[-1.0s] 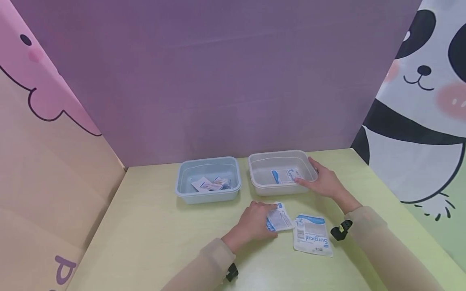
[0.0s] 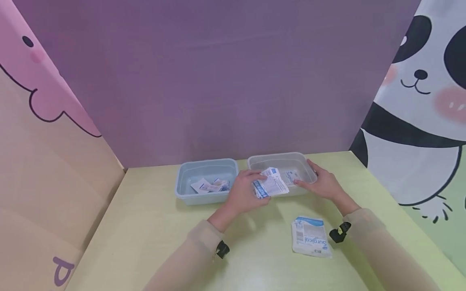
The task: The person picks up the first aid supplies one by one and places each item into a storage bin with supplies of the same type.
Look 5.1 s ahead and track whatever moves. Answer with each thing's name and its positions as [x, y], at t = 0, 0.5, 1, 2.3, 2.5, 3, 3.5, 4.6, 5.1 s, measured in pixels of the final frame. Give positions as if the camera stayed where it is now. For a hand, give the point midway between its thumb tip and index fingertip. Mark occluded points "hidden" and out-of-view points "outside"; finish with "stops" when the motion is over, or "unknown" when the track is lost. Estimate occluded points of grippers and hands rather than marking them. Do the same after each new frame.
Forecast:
small blue and white dressing packet: [270, 183] [274, 173] [276, 168] [276, 177] [272, 177] stops
left hand: [275, 187] [279, 176] [282, 170] [286, 166] [288, 164] [302, 166] [304, 185] [320, 223] [322, 229]

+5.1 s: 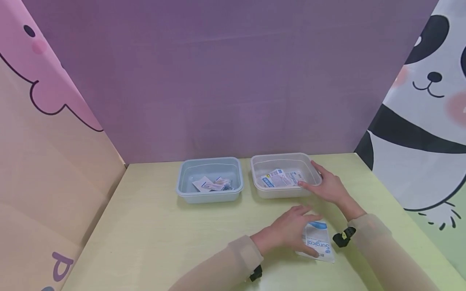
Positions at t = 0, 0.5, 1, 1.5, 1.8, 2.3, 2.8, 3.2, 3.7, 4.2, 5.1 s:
large white Surgical dressing packet: [315, 239] [314, 240] [314, 242] [310, 238] [302, 221] [296, 199] [288, 180] [284, 174] [280, 171] [280, 171] [277, 176]
left hand: [325, 232] [324, 237] [321, 239] [313, 235] [306, 221] [300, 202] [292, 183] [288, 178] [286, 174] [287, 173] [284, 169]

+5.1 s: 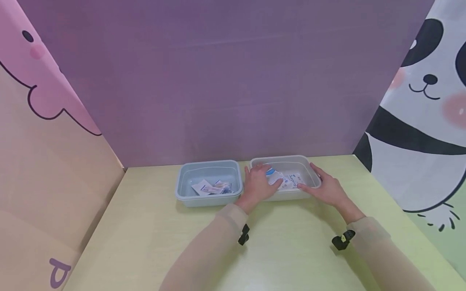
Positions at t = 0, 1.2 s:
left hand: [283, 172] [249, 166]

